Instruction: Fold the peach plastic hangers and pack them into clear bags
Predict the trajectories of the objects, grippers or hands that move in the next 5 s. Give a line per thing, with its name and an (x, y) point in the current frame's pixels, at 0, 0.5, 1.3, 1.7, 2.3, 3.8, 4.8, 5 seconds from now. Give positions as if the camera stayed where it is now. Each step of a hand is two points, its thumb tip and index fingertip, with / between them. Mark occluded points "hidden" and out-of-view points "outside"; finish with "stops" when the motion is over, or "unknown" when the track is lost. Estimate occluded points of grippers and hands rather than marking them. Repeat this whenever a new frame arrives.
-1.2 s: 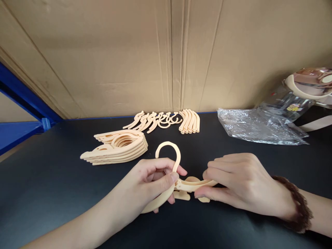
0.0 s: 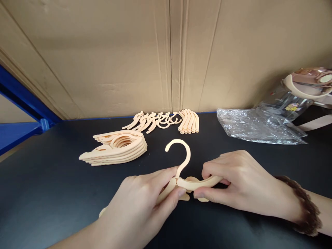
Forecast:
peach folding hanger with hook: (177, 180) (178, 183) (209, 152) (207, 146) (197, 159) (194, 161) (192, 159) (192, 157)
peach notched hanger arm piece: (191, 178) (191, 178) (191, 178) (191, 178) (191, 178) (199, 193) (171, 170) (170, 166)
left hand: (180, 187)/(176, 197) (177, 190)/(178, 190) (172, 167)/(177, 161) (166, 164)/(177, 161) (169, 167)/(179, 163) (188, 206)/(203, 202) (178, 171)/(172, 155) (175, 169)/(171, 164)
right hand: (194, 190)/(214, 190) (198, 176)/(198, 166) (215, 142)/(216, 145) (212, 145)/(212, 151) (213, 149)/(204, 158) (195, 172)/(190, 167) (196, 167)/(195, 164) (195, 167)/(195, 166)

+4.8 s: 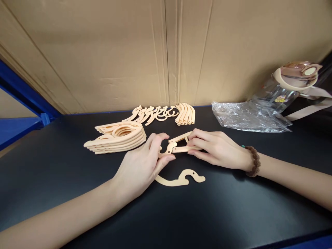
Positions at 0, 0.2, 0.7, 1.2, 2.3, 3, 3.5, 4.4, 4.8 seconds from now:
peach folding hanger with hook: (187, 145) (186, 143) (187, 138) (188, 135) (188, 139) (187, 141) (188, 140) (193, 152) (205, 148)
peach notched hanger arm piece: (167, 151) (166, 150) (165, 151) (166, 155) (166, 159) (168, 161) (167, 164) (147, 160) (138, 159)
left hand: (173, 152)/(168, 141) (171, 151)/(168, 149) (162, 153)/(159, 162) (170, 156)/(163, 163) (175, 162)/(160, 167) (177, 162)/(157, 167) (178, 162)/(159, 164) (176, 164)/(160, 169) (174, 171)/(171, 172)
right hand: (190, 151)/(189, 150) (189, 151)/(189, 151) (189, 151)/(188, 151) (189, 152)/(187, 150) (188, 157)/(187, 155) (188, 158)/(188, 157) (188, 158)/(188, 157) (193, 138)/(195, 147) (194, 131)/(188, 131)

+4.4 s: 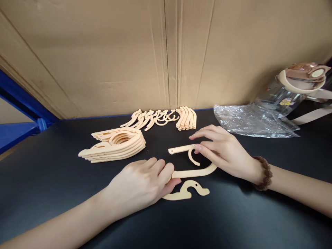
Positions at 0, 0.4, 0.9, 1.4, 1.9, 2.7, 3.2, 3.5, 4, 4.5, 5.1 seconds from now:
peach folding hanger with hook: (196, 163) (209, 158) (201, 150) (201, 150) (192, 166) (179, 165) (175, 164) (169, 165) (166, 170) (168, 175) (162, 170)
peach notched hanger arm piece: (146, 171) (136, 170) (180, 163) (177, 155) (174, 148) (174, 143) (171, 144) (174, 148) (174, 150) (174, 148) (177, 148)
peach notched hanger arm piece: (183, 194) (183, 194) (183, 194) (183, 194) (183, 194) (183, 194) (207, 172) (209, 149) (207, 148) (204, 150) (200, 141)
left hand: (178, 176)/(161, 181) (176, 185)/(173, 185) (167, 171)/(178, 174) (167, 170)/(179, 169) (167, 160)/(171, 156) (173, 164)/(177, 152) (164, 159)/(172, 150) (152, 159)/(172, 158) (173, 168)/(171, 162) (175, 178)/(179, 175) (161, 200)/(183, 181)
right hand: (196, 147)/(198, 156) (196, 139)/(191, 138) (197, 135)/(191, 128) (198, 135)/(190, 131) (197, 149)/(186, 152) (190, 171)/(186, 166) (202, 158)/(199, 168) (200, 150)/(194, 153) (197, 152)/(200, 150) (201, 153)/(205, 154) (201, 144)/(199, 147)

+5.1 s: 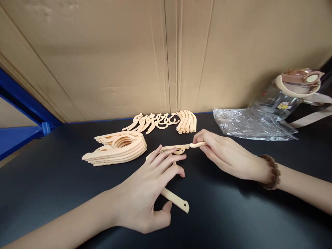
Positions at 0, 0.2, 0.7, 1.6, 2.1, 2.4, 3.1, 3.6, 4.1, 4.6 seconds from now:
peach folding hanger with hook: (163, 173) (165, 172) (167, 170) (168, 168) (169, 168) (169, 168) (170, 169) (171, 169) stops
peach notched hanger arm piece: (178, 151) (178, 152) (181, 159) (173, 158) (172, 153) stops
peach notched hanger arm piece: (200, 145) (199, 144) (201, 143) (194, 162) (194, 163) (194, 161) (196, 164) (197, 168) (199, 166) (200, 166)
left hand: (163, 203)/(184, 184) (168, 199)/(181, 193) (179, 185)/(178, 185) (174, 173)/(173, 179) (176, 174)/(174, 177) (176, 173)/(173, 178) (176, 175)/(172, 177) (176, 175)/(171, 179) (176, 175)/(174, 179) (176, 176)/(172, 182)
right hand: (202, 147)/(199, 151) (200, 145)/(194, 147) (200, 147)/(199, 151) (195, 160)/(204, 174) (194, 163)/(202, 178) (194, 161)/(203, 176) (195, 168)/(203, 179) (194, 174)/(199, 171) (193, 172)/(196, 174) (190, 177)/(204, 178)

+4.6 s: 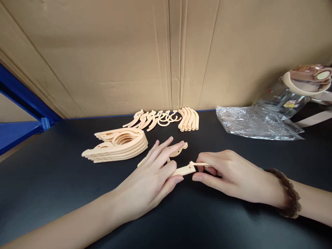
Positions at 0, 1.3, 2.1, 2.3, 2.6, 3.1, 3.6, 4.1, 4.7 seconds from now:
peach folding hanger with hook: (174, 169) (176, 172) (176, 174) (176, 175) (170, 171) (167, 177) (166, 179) (168, 176) (171, 183)
peach notched hanger arm piece: (176, 153) (179, 159) (179, 160) (180, 160) (181, 142) (177, 139) (177, 140) (180, 143) (180, 160)
peach notched hanger arm piece: (203, 165) (200, 172) (201, 177) (202, 179) (204, 190) (193, 186) (182, 196) (181, 204) (187, 181)
left hand: (178, 174)/(174, 181) (181, 180)/(177, 180) (182, 181)/(177, 180) (182, 180)/(177, 180) (181, 174)/(178, 170) (172, 160)/(180, 162) (174, 163)/(180, 163) (171, 160)/(181, 159) (170, 156)/(178, 156)
right hand: (193, 176)/(207, 178) (194, 178)/(208, 176) (193, 192)/(208, 178) (195, 191)/(208, 178) (203, 197)/(208, 190) (198, 211)/(195, 212) (192, 241)/(191, 215) (190, 235)/(180, 212) (202, 199)/(182, 202)

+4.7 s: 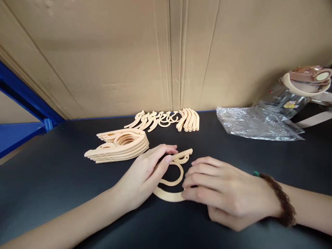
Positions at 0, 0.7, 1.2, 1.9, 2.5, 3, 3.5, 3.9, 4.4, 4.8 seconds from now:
peach folding hanger with hook: (172, 183) (192, 181) (186, 176) (183, 165) (183, 162) (182, 162) (182, 165) (184, 164) (185, 146) (184, 143)
peach notched hanger arm piece: (181, 160) (179, 167) (173, 176) (171, 171) (172, 167) (171, 168) (171, 169) (174, 168) (178, 148) (177, 146)
peach notched hanger arm piece: (187, 180) (192, 162) (177, 163) (173, 156) (173, 153) (173, 155) (173, 157) (175, 157) (176, 141) (176, 139)
left hand: (171, 156)/(179, 156) (169, 172)/(186, 158) (180, 190)/(189, 157) (185, 183)/(180, 151) (182, 176)/(180, 149) (180, 175)/(179, 149) (182, 180)/(181, 152) (181, 178)/(183, 154) (182, 178)/(185, 168) (180, 174)/(182, 166)
right hand: (203, 199)/(183, 201) (200, 154)/(193, 151) (194, 177)/(181, 150) (195, 155)/(206, 162) (196, 152)/(201, 162) (193, 167)/(191, 143) (194, 176)/(186, 152) (196, 173)/(187, 150) (197, 153)/(190, 137) (197, 151)/(190, 137)

